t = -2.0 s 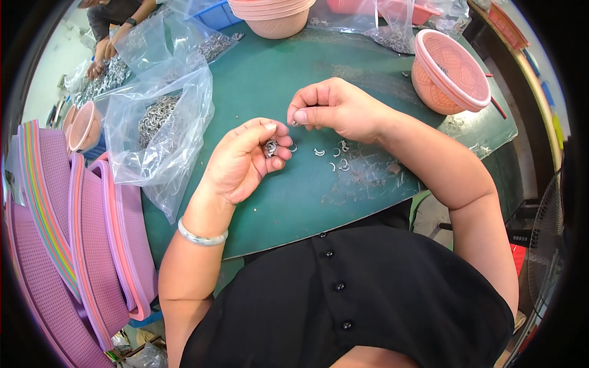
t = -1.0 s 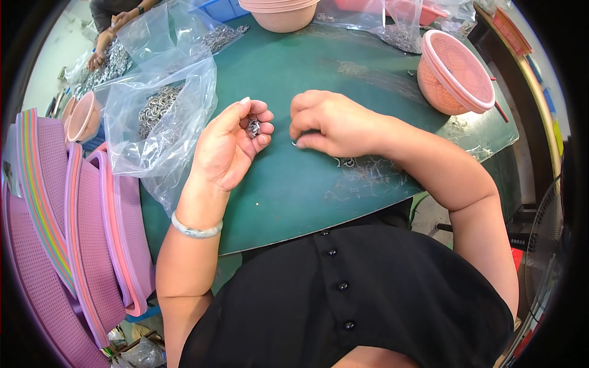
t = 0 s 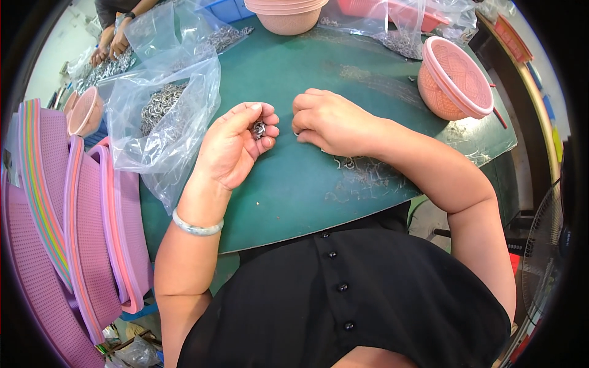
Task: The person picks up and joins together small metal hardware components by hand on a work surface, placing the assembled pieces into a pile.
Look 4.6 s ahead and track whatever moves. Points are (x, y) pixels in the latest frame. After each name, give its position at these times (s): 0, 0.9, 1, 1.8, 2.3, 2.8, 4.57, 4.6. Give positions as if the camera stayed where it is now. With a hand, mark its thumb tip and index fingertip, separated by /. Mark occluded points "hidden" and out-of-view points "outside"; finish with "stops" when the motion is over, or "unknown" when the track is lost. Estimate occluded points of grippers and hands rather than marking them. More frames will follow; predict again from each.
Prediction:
bunch of small metal parts: (258, 130) (277, 146) (276, 147) (279, 152) (276, 147) stops
C-shaped metal piece: (296, 134) (297, 118) (296, 119) (299, 122) (317, 108) (367, 69) hidden hidden
left hand: (255, 104)/(268, 110) (288, 122)/(297, 128) (289, 123)/(296, 127) (294, 127)/(300, 133) (285, 122)/(292, 132) (283, 122)/(289, 131) (284, 121)/(292, 126) (285, 121)/(293, 127)
right hand: (305, 135)/(304, 131) (299, 113)/(298, 119) (300, 113)/(298, 118) (303, 117)/(297, 120) (320, 103)/(315, 103) (363, 69)/(358, 70) (329, 139)/(332, 135) (329, 137)/(332, 133)

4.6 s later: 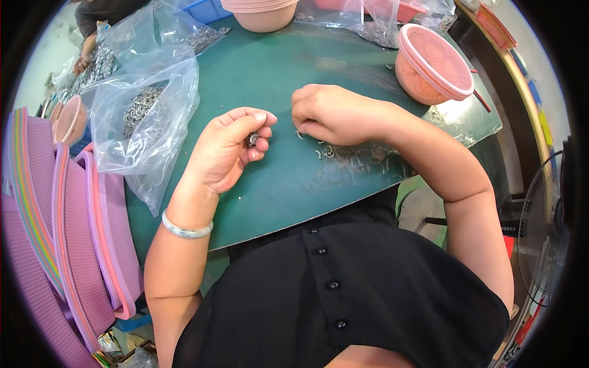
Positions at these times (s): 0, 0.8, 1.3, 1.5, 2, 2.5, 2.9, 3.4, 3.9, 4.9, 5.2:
C-shaped metal piece: (300, 135) (277, 111) (264, 103) hidden hidden hidden hidden hidden hidden hidden hidden
C-shaped metal piece: (318, 154) (318, 154) (318, 154) (318, 154) (286, 120) (265, 109) (265, 107) (270, 110) (269, 114) hidden hidden
left hand: (262, 114)/(269, 119) (266, 113)/(273, 123) (255, 105)/(261, 116) (250, 107)/(253, 124) (256, 117)/(260, 109) (258, 108)/(267, 115) (256, 106)/(267, 113) (260, 113)/(267, 110) (261, 116)/(267, 113) (261, 124)/(275, 109) (263, 122)/(275, 111)
right hand: (307, 128)/(310, 124) (287, 106)/(283, 107) (303, 129)/(298, 124) (305, 131)/(297, 128) (297, 121)/(297, 117) (298, 115)/(294, 104) (329, 141)/(325, 133) (319, 141)/(315, 133) (317, 137)/(315, 131) (316, 126)/(315, 122) (309, 116)/(308, 114)

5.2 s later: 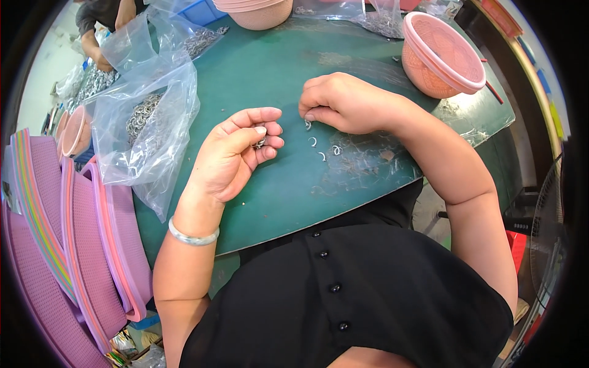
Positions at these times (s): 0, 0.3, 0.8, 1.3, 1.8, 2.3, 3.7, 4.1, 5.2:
bunch of small metal parts: (260, 143) (253, 147) (256, 148) (268, 157) (259, 146) (256, 139) (266, 147) (260, 136) (256, 141)
C-shaped metal piece: (307, 122) (304, 123) (301, 125) (289, 128) hidden hidden hidden hidden hidden
C-shaped metal piece: (308, 127) (308, 127) (308, 127) (308, 127) (308, 127) (304, 129) (276, 122) hidden hidden
C-shaped metal piece: hidden hidden hidden hidden hidden hidden hidden (307, 130) (274, 113)
left hand: (264, 126)/(276, 114) (259, 124)/(273, 119) (264, 123)/(277, 120) (279, 125)/(288, 129) (265, 121)/(270, 122) (256, 121)/(264, 115) (271, 119)/(278, 121) (259, 114)/(266, 116) (261, 115)/(269, 114)
right hand: (313, 117)/(312, 115) (312, 111)/(304, 108) (312, 122)/(309, 118) (299, 127)/(295, 120) (310, 124)/(304, 120) (314, 128)/(311, 122) (290, 124)/(284, 114) (305, 109)/(300, 103) (288, 109)/(286, 111)

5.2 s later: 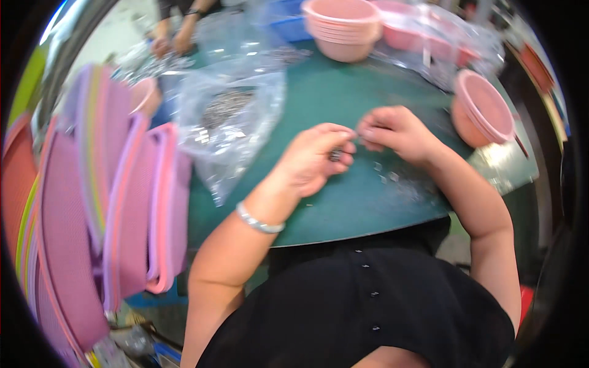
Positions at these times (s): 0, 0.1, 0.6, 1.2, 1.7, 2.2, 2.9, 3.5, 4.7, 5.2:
bunch of small metal parts: (336, 155) (335, 156) (342, 159) (344, 159) (341, 157) (336, 156) (337, 162) (340, 163) (349, 162) (357, 176)
C-shaped metal piece: (377, 167) (377, 167) (377, 167) (377, 167) (377, 167) (377, 167) (377, 167) (377, 157) (365, 142) (365, 142)
C-shaped metal piece: (383, 179) (383, 179) (383, 179) (383, 179) (383, 179) (383, 179) (383, 179) (383, 179) (378, 172) (375, 160)
left hand: (346, 134)/(351, 135) (346, 136)/(351, 137) (353, 139)/(357, 141) (355, 135)/(358, 145) (351, 133)/(355, 143) (349, 133)/(353, 142) (354, 140)/(357, 147) (356, 143)/(360, 151) (357, 145)/(364, 149) (373, 155)/(372, 166)
right hand: (367, 135)/(363, 137) (366, 132)/(360, 133) (367, 137)/(361, 136) (369, 141)/(366, 138) (368, 144)/(366, 140) (442, 84)/(442, 79) (403, 157)/(400, 153) (381, 156)/(382, 154) (384, 171)/(384, 168) (382, 161)/(381, 158)

